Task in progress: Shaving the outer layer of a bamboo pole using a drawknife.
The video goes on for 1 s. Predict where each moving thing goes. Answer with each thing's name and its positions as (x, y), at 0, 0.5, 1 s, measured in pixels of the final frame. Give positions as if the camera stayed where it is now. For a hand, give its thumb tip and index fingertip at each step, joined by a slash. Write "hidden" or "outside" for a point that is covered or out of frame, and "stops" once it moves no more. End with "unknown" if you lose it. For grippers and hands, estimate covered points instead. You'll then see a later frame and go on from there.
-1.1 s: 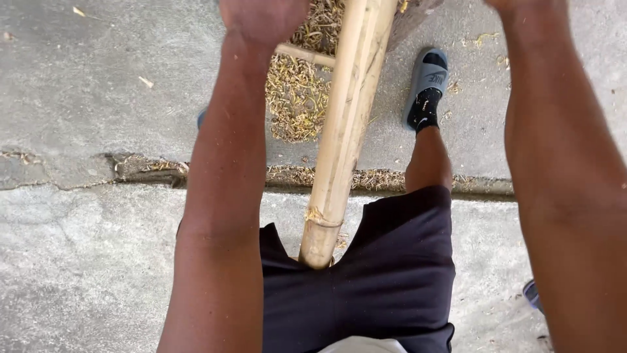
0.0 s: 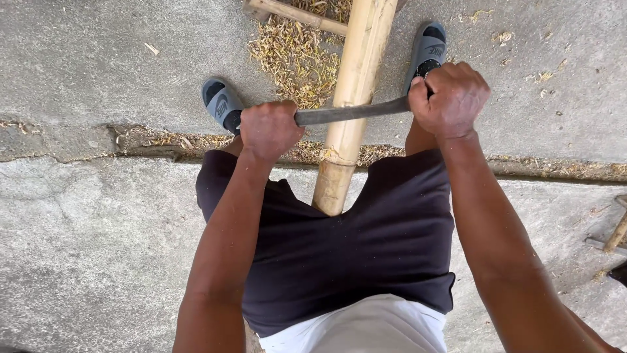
metal drawknife: (353, 113) outside outside
left hand: (296, 117)/(288, 118) outside outside

